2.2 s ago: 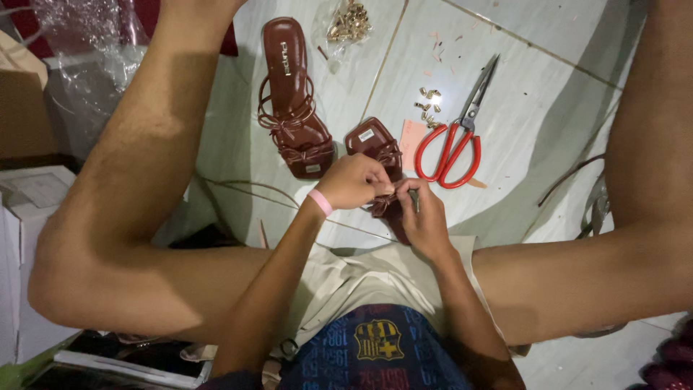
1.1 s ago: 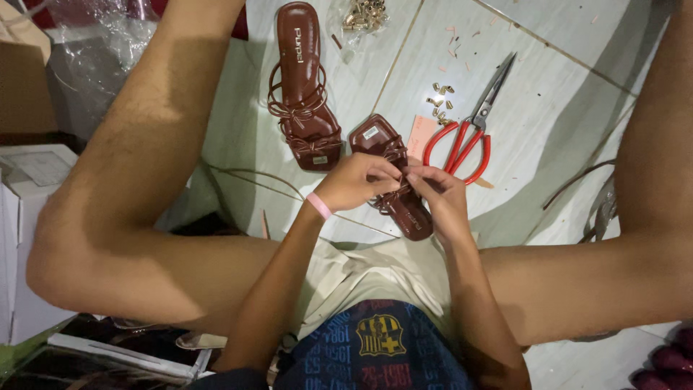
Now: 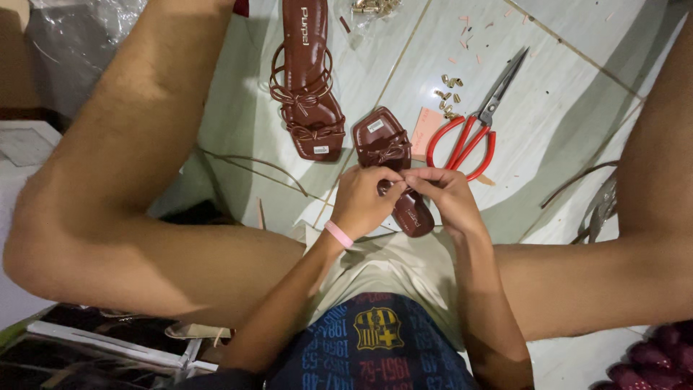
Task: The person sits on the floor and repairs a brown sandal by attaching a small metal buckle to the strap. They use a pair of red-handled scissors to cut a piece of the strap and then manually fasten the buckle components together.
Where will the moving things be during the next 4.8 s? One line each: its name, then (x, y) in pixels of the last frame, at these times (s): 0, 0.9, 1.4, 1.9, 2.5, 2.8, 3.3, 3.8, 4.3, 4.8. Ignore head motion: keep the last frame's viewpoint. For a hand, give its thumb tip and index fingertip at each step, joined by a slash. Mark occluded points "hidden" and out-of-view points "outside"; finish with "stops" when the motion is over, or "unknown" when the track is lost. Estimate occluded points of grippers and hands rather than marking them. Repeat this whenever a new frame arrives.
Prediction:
small gold metal fitting: hidden hidden (444, 92) (422, 177) (415, 170) (414, 170) (412, 171) (410, 175) stops
right hand: (411, 181)/(406, 175) (452, 124)/(456, 118) (454, 80)/(457, 74) (430, 180)/(425, 171) (423, 178)/(421, 171) (423, 172)/(420, 160) (419, 172)/(414, 153) (416, 174)/(418, 168) (414, 176)/(416, 169) (410, 175)/(411, 169)

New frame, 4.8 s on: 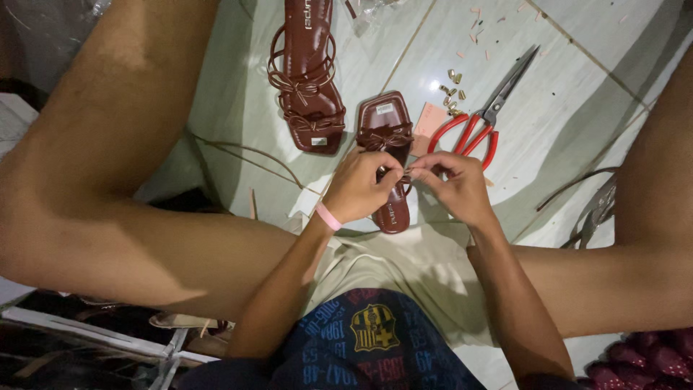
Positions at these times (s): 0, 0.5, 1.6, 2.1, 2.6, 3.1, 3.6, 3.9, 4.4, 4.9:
brown strappy sandal: (388, 160) (391, 157) (395, 156) (395, 157) (395, 160) (411, 166) stops
left hand: (398, 174)/(398, 176) (401, 173)/(400, 172) (406, 169)/(404, 169) (403, 169)/(401, 169) (398, 172)/(399, 172) (391, 132)/(387, 124) (393, 125)/(390, 118) (388, 118)/(386, 113) (383, 118)/(382, 111) (387, 113)/(386, 107)
right hand: (413, 171)/(414, 165) (417, 167)/(417, 163) (421, 165)/(422, 158) (419, 166)/(420, 160) (413, 173)/(414, 163) (500, 85)/(515, 73) (499, 32)/(515, 23) (496, 18)/(514, 8) (506, 8)/(513, 6) (519, 83)/(526, 81)

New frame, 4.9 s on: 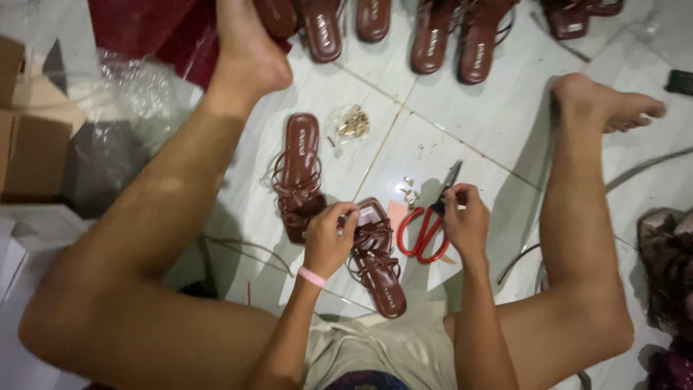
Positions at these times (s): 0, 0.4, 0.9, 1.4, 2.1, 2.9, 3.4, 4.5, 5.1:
left hand: (356, 213)/(355, 209) (370, 233)/(372, 222) (367, 234)/(371, 229) (365, 231)/(368, 226) (361, 219)/(360, 210) (356, 227)/(356, 221) (361, 230)/(360, 226) (362, 224)/(364, 222) (363, 225)/(365, 223)
right hand: (448, 190)/(453, 189) (441, 187)/(449, 184) (430, 160)/(439, 154) (415, 184)/(424, 177) (417, 191)/(422, 178) (373, 235)/(377, 221) (371, 234)/(375, 230) (374, 220)/(378, 215) (378, 228)/(374, 219)

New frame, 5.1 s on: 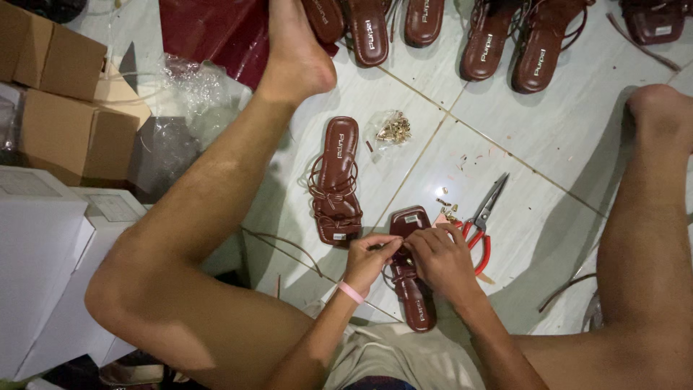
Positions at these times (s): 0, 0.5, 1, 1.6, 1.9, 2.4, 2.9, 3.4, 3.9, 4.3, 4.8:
small gold metal fitting: hidden hidden hidden hidden hidden (453, 234) (418, 251) (412, 254) (407, 252) (414, 250) (409, 244)
right hand: (413, 249)/(411, 239) (411, 251)/(415, 241) (411, 249)/(414, 240) (477, 184)/(484, 179) (474, 179)/(480, 176) (454, 240)/(458, 237) (423, 253)/(426, 249) (417, 255)/(422, 250) (411, 253)/(418, 250) (420, 250)/(422, 246) (413, 246)/(417, 244)

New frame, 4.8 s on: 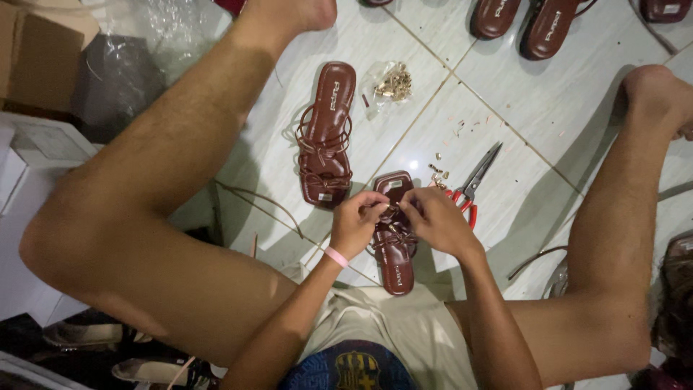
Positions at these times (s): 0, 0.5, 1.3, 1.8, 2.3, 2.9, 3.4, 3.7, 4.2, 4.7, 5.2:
small gold metal fitting: hidden hidden hidden hidden hidden (441, 183) (397, 213) stops
left hand: (383, 206)/(384, 202) (375, 208)/(385, 206) (385, 213)/(384, 210) (389, 213)/(385, 207) (377, 202)/(381, 193) (386, 195)/(394, 187) (384, 206)/(382, 206) (384, 212)/(384, 213) (394, 213)/(394, 212) stops
right hand: (403, 207)/(407, 206) (400, 207)/(404, 209) (397, 209)/(401, 216) (400, 211)/(405, 214) (414, 206)/(417, 204) (446, 187)/(448, 185) (401, 218)/(404, 213) (398, 220)/(402, 213) (403, 216)/(406, 212) stops

